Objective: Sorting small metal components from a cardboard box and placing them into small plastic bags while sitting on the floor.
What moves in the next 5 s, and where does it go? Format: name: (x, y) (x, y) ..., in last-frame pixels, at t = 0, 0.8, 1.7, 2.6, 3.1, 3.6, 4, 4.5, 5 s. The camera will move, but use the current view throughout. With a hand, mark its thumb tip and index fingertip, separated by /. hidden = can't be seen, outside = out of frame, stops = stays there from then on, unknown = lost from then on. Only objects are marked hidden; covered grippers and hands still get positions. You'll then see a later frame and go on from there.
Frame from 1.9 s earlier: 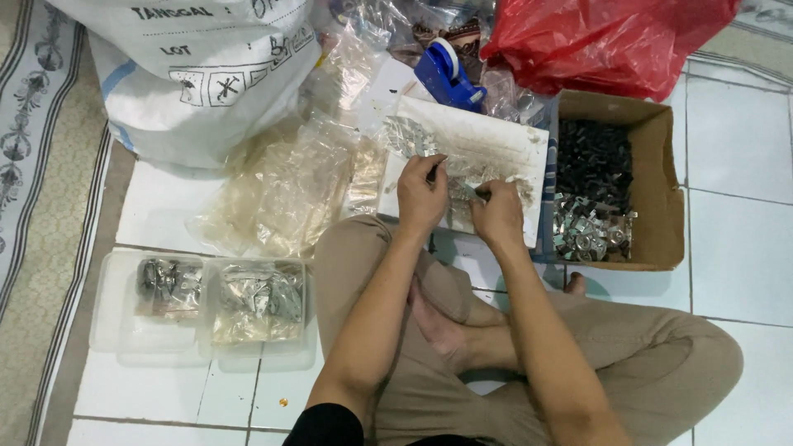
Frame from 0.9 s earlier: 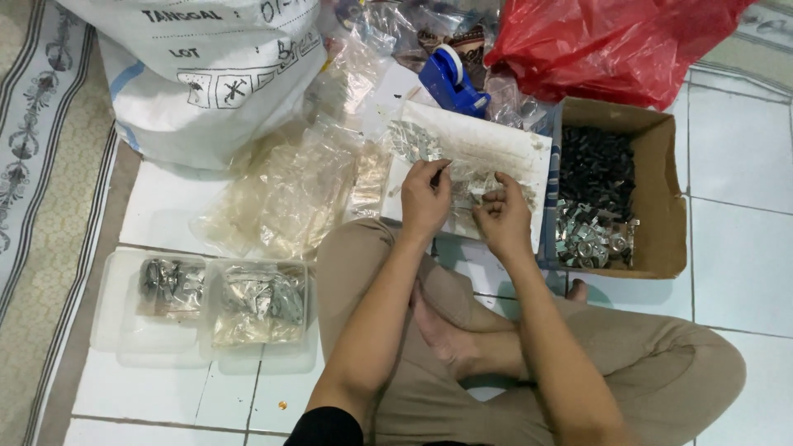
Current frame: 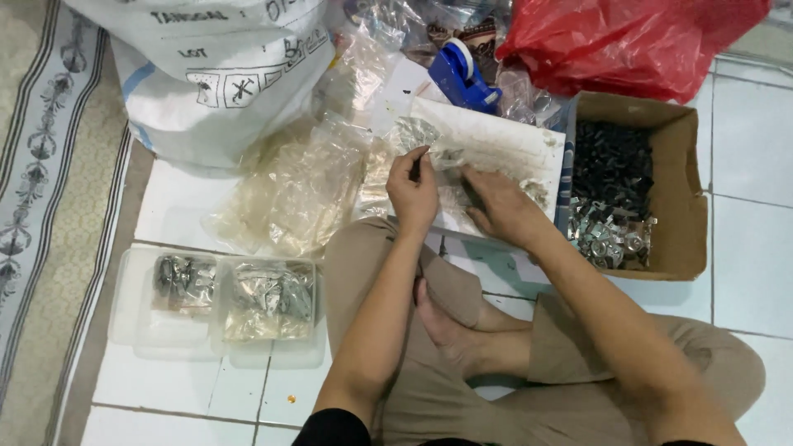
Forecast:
small clear bag of metal parts: (434, 149) (432, 147) (448, 150) (502, 166) (508, 168) (498, 182) (496, 187) (506, 189) (501, 195)
left hand: (429, 159)/(432, 150) (437, 161)/(441, 152) (431, 162)/(428, 138) (498, 208)/(488, 200) (491, 184)/(490, 187) (475, 223)/(485, 206) (477, 241)/(480, 206) (481, 246)/(487, 204) (471, 252)/(475, 257)
right hand: (472, 211)/(463, 167) (483, 195)/(469, 161) (492, 173)/(487, 142) (520, 212)/(527, 185) (512, 222)/(515, 196) (517, 227)/(506, 200) (514, 238)/(508, 207) (513, 246)/(502, 217) (516, 253)/(522, 199)

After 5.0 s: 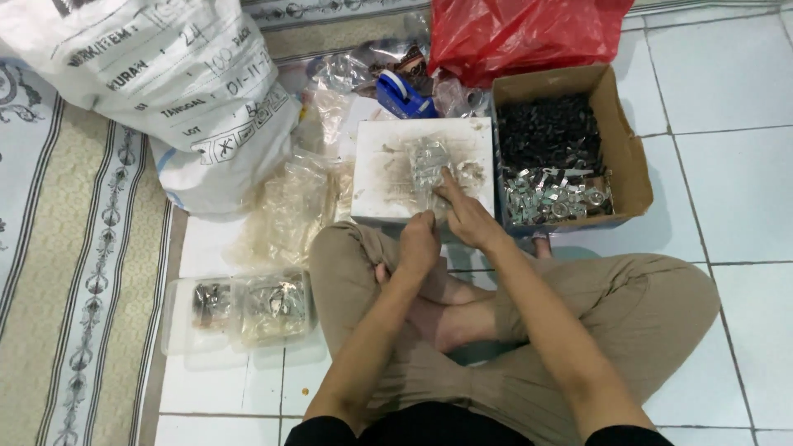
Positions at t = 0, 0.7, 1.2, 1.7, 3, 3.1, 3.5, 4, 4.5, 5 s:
small clear bag of metal parts: (430, 171) (439, 172) (434, 173) (428, 172) (432, 168) (433, 165) (429, 154) (419, 154) (418, 148) (422, 148)
left hand: (430, 228)/(432, 230) (431, 183)/(434, 161) (442, 241)/(436, 199) (424, 203)/(425, 205) (425, 186)/(425, 187) (425, 179)/(424, 182) (430, 174)/(431, 165) (455, 194)/(434, 167) stops
right hand: (456, 213)/(443, 168) (452, 217)/(434, 191) (459, 236)/(443, 203) (457, 198)/(452, 171) (457, 182)/(459, 157) (454, 177)/(459, 153) (443, 175)/(454, 149) (445, 126)/(449, 115) (407, 93)/(405, 75) (410, 86)/(408, 67)

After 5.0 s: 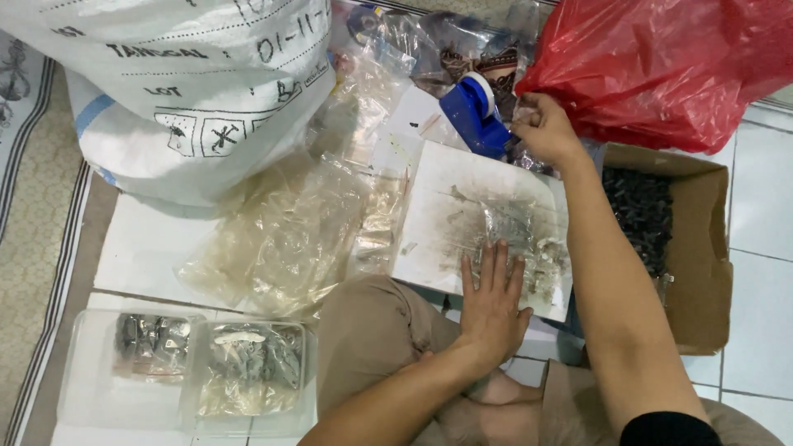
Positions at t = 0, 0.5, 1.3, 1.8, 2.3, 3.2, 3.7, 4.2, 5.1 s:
small clear bag of metal parts: (507, 225) (510, 225) (511, 222) (514, 221) (511, 226) (511, 282) (501, 267) (506, 268) (493, 258)
left hand: (529, 310)/(516, 256) (532, 309)/(519, 255) (533, 303)/(521, 253) (531, 308)/(523, 255) (529, 296)/(526, 250) (501, 272)/(479, 256) (484, 258)/(481, 254) (473, 278)/(448, 230) (469, 258)/(450, 230)
right hand: (518, 128)/(524, 97) (525, 150)/(548, 106) (537, 222)/(566, 187) (520, 251)/(553, 216) (537, 233)/(582, 216) (537, 258)/(540, 241) (517, 235)/(533, 223) (544, 266)/(558, 236) (532, 265)/(549, 247)

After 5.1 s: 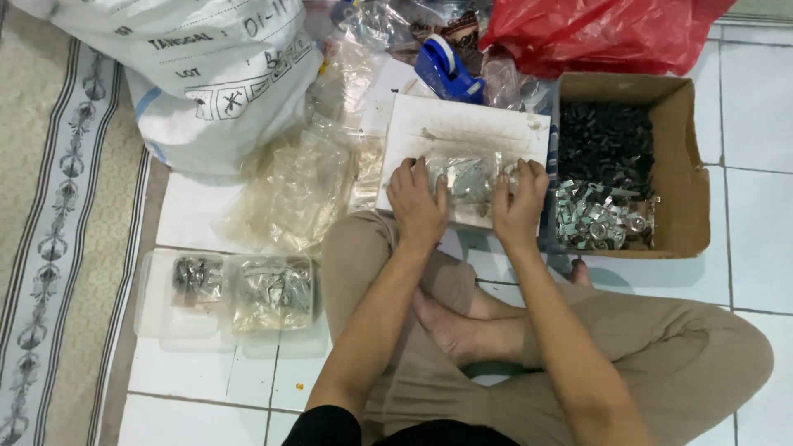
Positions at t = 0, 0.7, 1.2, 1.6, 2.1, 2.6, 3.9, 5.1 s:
small clear bag of metal parts: (468, 177) (363, 216) (239, 305) (250, 297) (257, 286) stops
left hand: (444, 177)/(424, 157) (336, 232)/(330, 226) (271, 329)/(255, 334) (286, 320)/(258, 301) (321, 290)/(330, 278) (529, 242)/(532, 232) (554, 221)/(557, 218) (577, 214)/(585, 207)
right hand: (503, 176)/(517, 159) (384, 190)/(382, 187) (261, 274)/(254, 261) (282, 316)/(270, 296) (338, 287)/(319, 280) (556, 226)/(546, 253) (587, 238)/(575, 210) (594, 216)/(592, 218)

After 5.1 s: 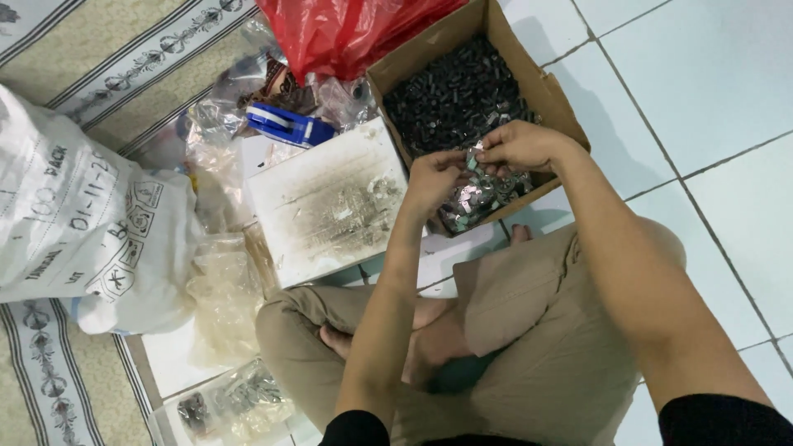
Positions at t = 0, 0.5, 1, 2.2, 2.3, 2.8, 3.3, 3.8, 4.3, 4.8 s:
handful of small silver metal clips: (473, 161) (363, 187) (338, 199) stops
left hand: (458, 170)/(467, 156) (346, 207)/(347, 196) (305, 216)/(308, 195) (460, 181)/(462, 183) (459, 181)/(460, 183) (455, 192)/(455, 184) (457, 186)/(465, 183) (463, 164)/(474, 156) (469, 175)/(471, 163) (477, 178)/(480, 175)
right hand: (480, 159)/(482, 160) (361, 195)/(364, 193) (398, 163)/(388, 159) (492, 187)/(475, 161) (494, 187)/(471, 165) (497, 181)/(472, 175) (488, 188)/(471, 179) (489, 180)/(487, 168) (492, 172)/(485, 169) (499, 164)/(504, 166)

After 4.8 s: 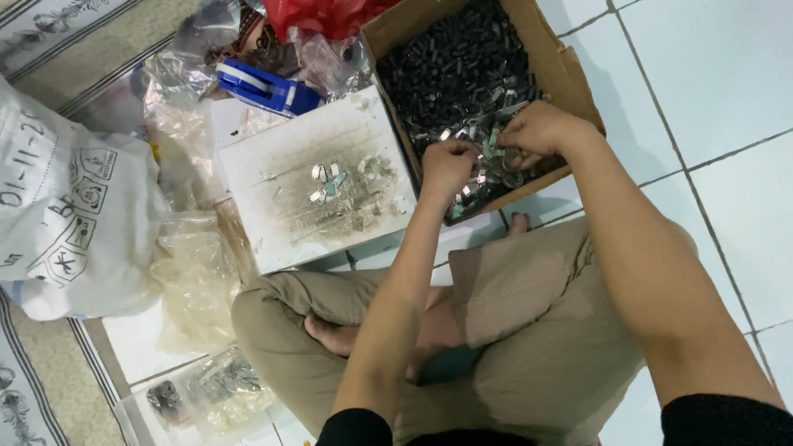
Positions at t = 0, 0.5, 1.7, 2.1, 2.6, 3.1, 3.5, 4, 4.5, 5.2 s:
handful of small silver metal clips: (487, 151) (463, 144) (478, 147) (486, 142) (455, 138) (333, 176) (319, 180) (324, 179) (322, 174) (332, 176)
left hand: (476, 156)/(479, 152) (445, 129)/(460, 134) (461, 139)/(468, 139) (477, 141)/(481, 139) (431, 142)/(448, 130) (297, 204)/(307, 175) (271, 205)/(287, 176) (263, 214)/(266, 172) (299, 204)/(287, 183) (449, 162)/(458, 166)
right hand: (502, 142)/(505, 142) (489, 171)/(473, 153) (493, 150)/(490, 141) (494, 138)/(489, 125) (466, 128)/(457, 109) (321, 164)/(319, 160) (315, 177)/(290, 165) (319, 172)/(298, 161) (326, 189)/(310, 170) (494, 171)/(488, 161)

